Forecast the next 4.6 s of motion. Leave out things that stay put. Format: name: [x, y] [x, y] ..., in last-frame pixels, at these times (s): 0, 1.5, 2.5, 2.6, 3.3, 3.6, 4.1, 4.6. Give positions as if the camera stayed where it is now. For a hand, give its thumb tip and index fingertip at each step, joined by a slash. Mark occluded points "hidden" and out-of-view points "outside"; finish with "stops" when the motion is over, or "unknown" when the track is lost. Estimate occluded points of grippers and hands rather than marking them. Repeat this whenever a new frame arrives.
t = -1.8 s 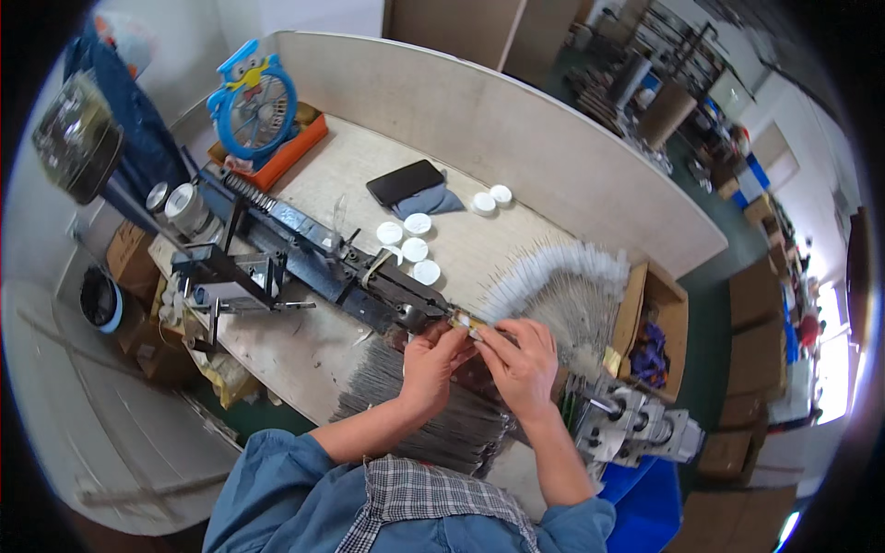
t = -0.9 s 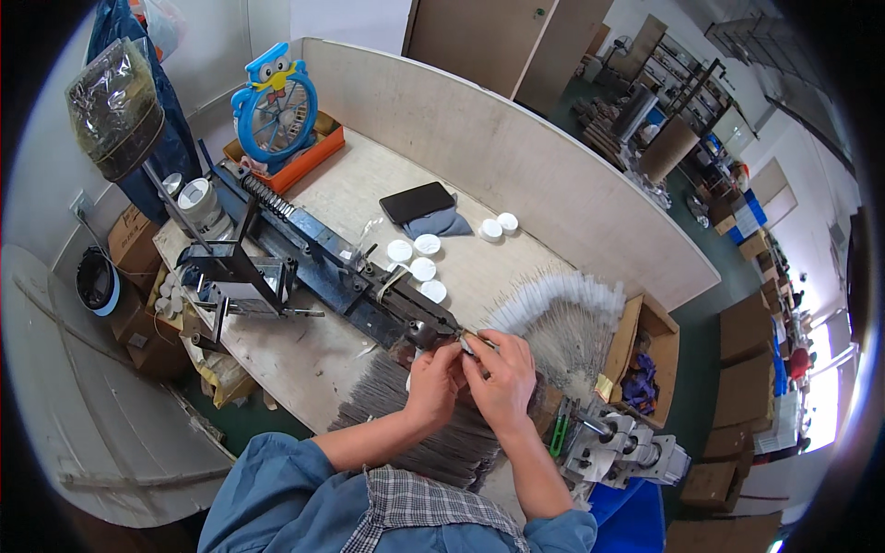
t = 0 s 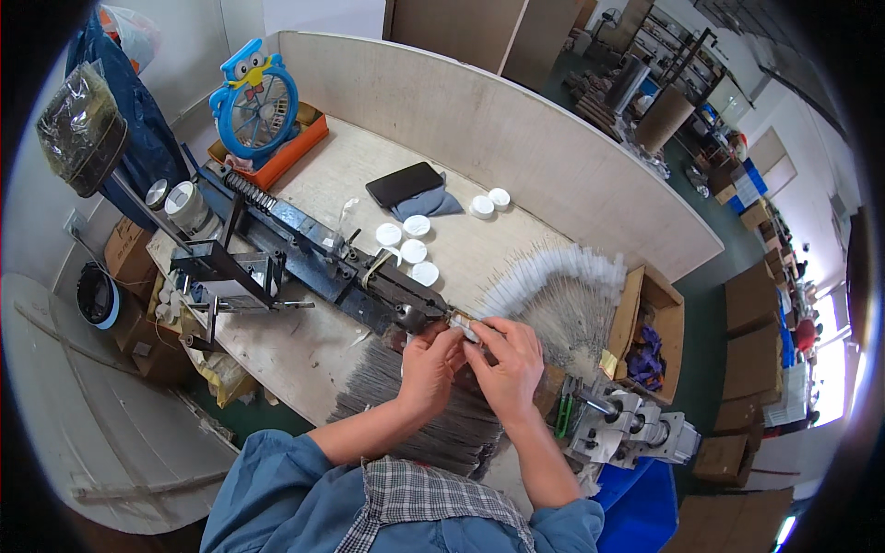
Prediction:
brass bristle guide tool: [462, 321] [459, 334] [458, 344] stops
wire brush with white bristles: [465, 328] [464, 334] [474, 336] [474, 336] [474, 336] [560, 290] hidden hidden
left hand: [456, 331]/[458, 328] [417, 317]/[461, 325] [202, 325]/[214, 330] [235, 333]/[247, 335] [426, 371]/[452, 402] [557, 383]/[563, 372] [496, 388]/[510, 377] [374, 320]/[398, 340]
right hand: [472, 347]/[476, 328] [492, 362]/[497, 351] [513, 423]/[512, 422] [516, 423]/[516, 421] [615, 405]/[615, 390] [603, 366]/[602, 360] [555, 380]/[558, 375] [443, 322]/[447, 318]

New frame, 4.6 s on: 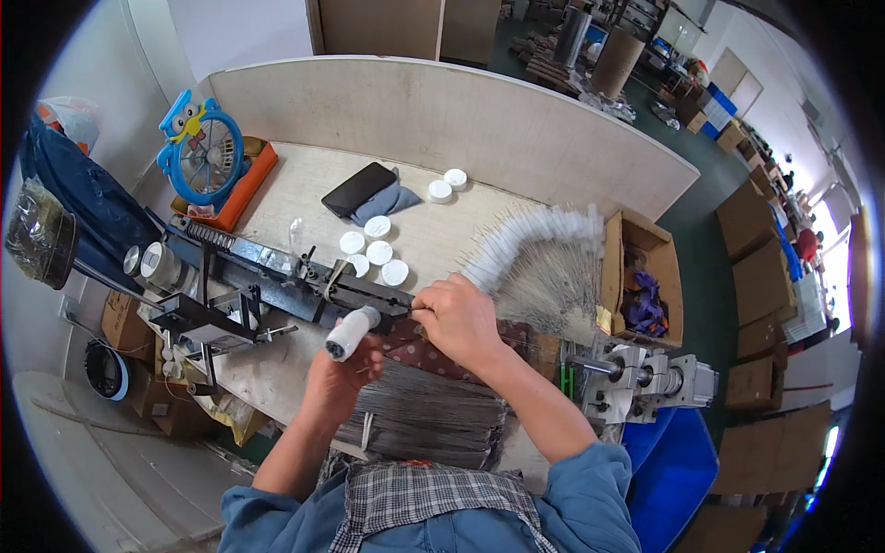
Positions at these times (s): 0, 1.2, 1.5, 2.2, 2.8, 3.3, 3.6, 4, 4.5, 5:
brass bristle guide tool: [437, 333] [437, 333] [428, 332] [476, 319] [496, 346] [441, 312] [442, 319] [444, 318] [436, 311] [429, 309]
wire brush with white bristles: hidden hidden hidden [404, 344] [462, 319] [432, 311] [430, 315] [431, 314] [438, 316] [428, 315]
left hand: [347, 328]/[376, 342] [294, 361]/[292, 356] [271, 338]/[285, 343] [396, 352]/[402, 353] [462, 331]/[469, 334] [428, 321]/[439, 328] [403, 307]/[439, 321] [413, 317]/[430, 315] [433, 322]/[435, 315] [423, 318]/[433, 314]
right hand: [417, 314]/[420, 310] [493, 290]/[490, 279] [439, 338]/[441, 314] [499, 332]/[490, 314] [509, 348]/[507, 333] [452, 316]/[455, 308] [449, 319]/[453, 311] [443, 327]/[446, 302] [462, 334]/[456, 315] [443, 332]/[436, 309]

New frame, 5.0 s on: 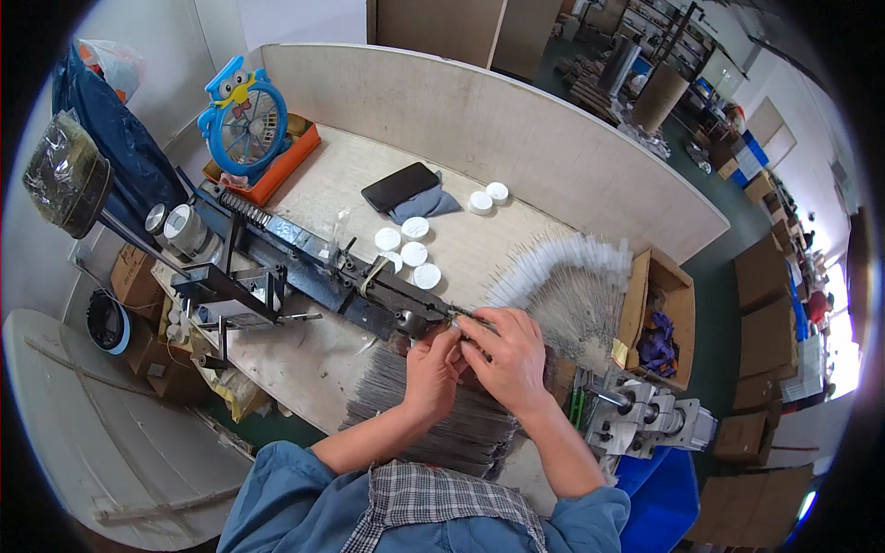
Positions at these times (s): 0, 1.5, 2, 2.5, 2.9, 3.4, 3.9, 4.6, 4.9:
white-wrapped clamp lever handle: [420, 356] [420, 356] [420, 356] [420, 356] [420, 356] [420, 356] [433, 367] [381, 326] [381, 326]
brass bristle guide tool: [463, 321] [463, 321] [466, 319] [469, 337] [457, 344] stops
wire brush with white bristles: [459, 326] [466, 326] [472, 327] [473, 334] [479, 332] [479, 332] [479, 332] [569, 274] hidden
left hand: [452, 328]/[462, 325] [457, 331]/[460, 323] [454, 326]/[462, 324] [422, 321]/[460, 326] [341, 344]/[352, 337] [207, 338]/[221, 341] [446, 354]/[445, 351] [567, 378]/[575, 365] [562, 357]/[566, 350]
right hand: [470, 344]/[468, 321] [479, 345]/[480, 327] [476, 344]/[484, 321] [507, 364]/[509, 355] [524, 418]/[528, 409] [537, 439]/[543, 433] [541, 438]/[537, 427] [612, 367]/[612, 355] [580, 370]/[583, 364]

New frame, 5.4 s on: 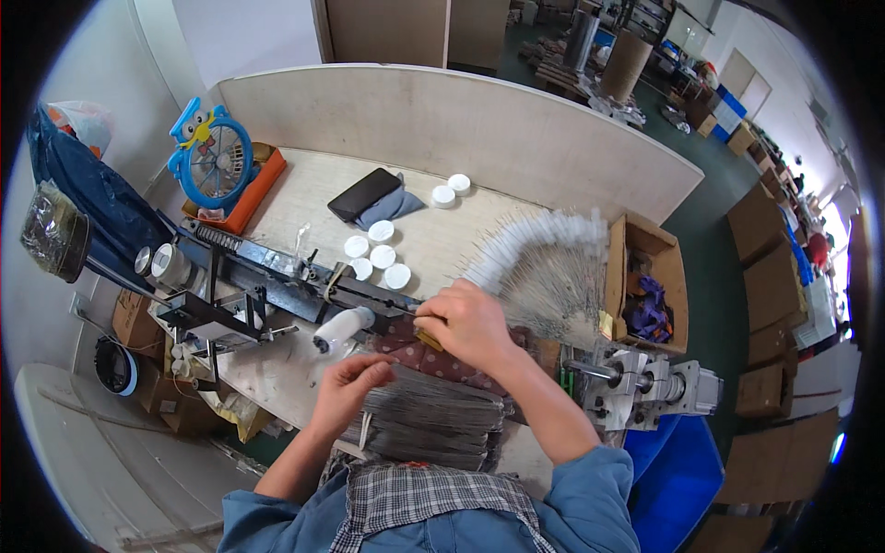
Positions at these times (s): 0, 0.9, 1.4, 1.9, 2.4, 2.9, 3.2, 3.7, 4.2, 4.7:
white-wrapped clamp lever handle: [342, 329] [387, 347] [385, 358] stops
brass bristle guide tool: [427, 337] [425, 333] [425, 352] [470, 326] [501, 340] [470, 331] [440, 318] [428, 324] [427, 321] [425, 318]
wire brush with white bristles: hidden hidden hidden [441, 346] [489, 333] [427, 315] [427, 318] [421, 320] [421, 318] [431, 320]
left hand: [384, 370]/[391, 363] [412, 359]/[405, 356] [268, 336]/[283, 344] [425, 355]/[437, 360] [484, 343]/[491, 342] [427, 328]/[438, 330] [422, 324]/[434, 331] [390, 316]/[425, 318] [419, 326]/[423, 325] [426, 325]/[428, 322]
right hand: [422, 326]/[426, 319] [434, 354]/[433, 342] [434, 359]/[435, 348] [481, 338]/[480, 324] [515, 345]/[514, 331] [489, 337]/[490, 327] [445, 320]/[448, 311] [424, 336]/[431, 313] [437, 336]/[433, 318] [448, 341]/[445, 319]

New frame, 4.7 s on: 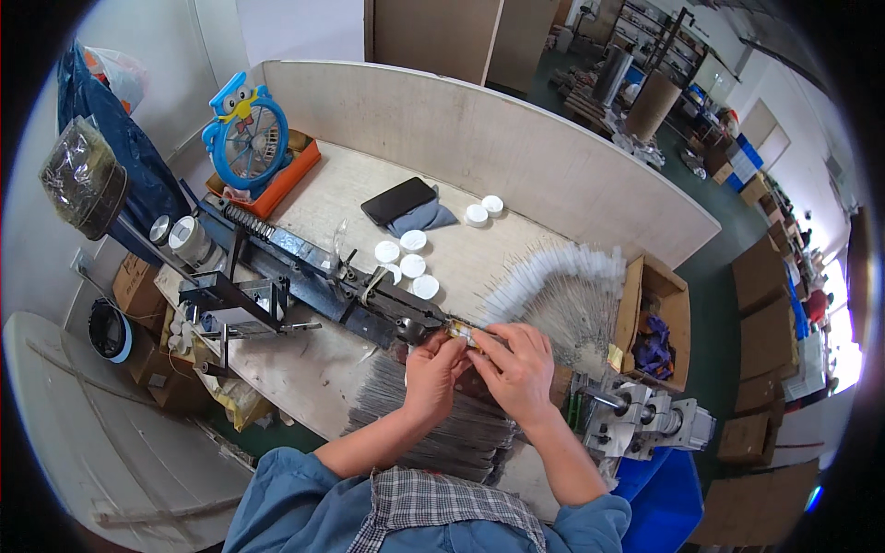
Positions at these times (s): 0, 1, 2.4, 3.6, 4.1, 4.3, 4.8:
left hand: [458, 339]/[459, 336] [448, 338]/[459, 334] [455, 337]/[461, 334] [451, 338]/[459, 334] [462, 341]/[462, 333] [462, 340]/[462, 331] [415, 329]/[459, 333]
right hand: [479, 357]/[480, 336] [467, 352]/[465, 330] [474, 353]/[477, 336] [472, 352]/[476, 334] [477, 353]/[477, 335] [478, 353]/[480, 335] [498, 371]/[503, 359]

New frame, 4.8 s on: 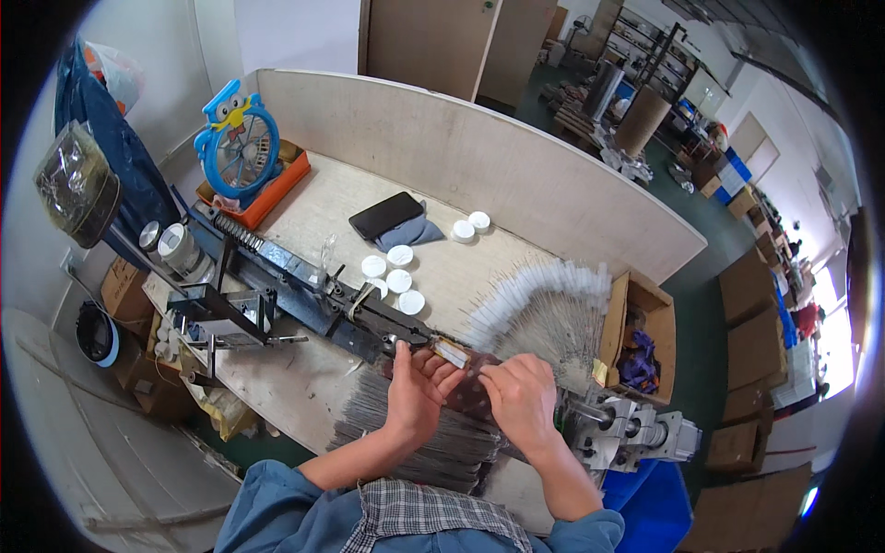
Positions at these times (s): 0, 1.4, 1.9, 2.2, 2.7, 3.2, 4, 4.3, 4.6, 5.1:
white-wrapped clamp lever handle: [401, 385] [401, 385] [386, 362] [379, 344] [379, 344] [379, 344] [409, 371] stops
brass bristle guide tool: [448, 354] [446, 360] [446, 360] [446, 360] [446, 360] [446, 360] [446, 360] [432, 378] [431, 375] [490, 351]
wire brush with white bristles: [452, 354] [472, 364] [472, 364] [472, 364] hidden hidden hidden hidden hidden hidden
thin metal wire stem: hidden hidden hidden hidden [551, 376] [424, 343] [433, 337] stops
left hand: [402, 341]/[445, 346] [339, 366]/[347, 360] [382, 344]/[421, 370] [473, 443]/[483, 445] [546, 367]/[549, 358] [387, 373]/[397, 374] [424, 383]/[414, 381] [344, 355]/[345, 355] [270, 339]/[280, 346] [425, 379]/[433, 381]
right hand: [484, 382]/[489, 371] [517, 490]/[525, 490] [554, 490]/[562, 479] [652, 417]/[651, 410] [559, 390]/[562, 386] [438, 350]/[446, 345] [450, 378]/[453, 363] [440, 385]/[439, 372] [444, 382]/[440, 368] [501, 367]/[502, 351]

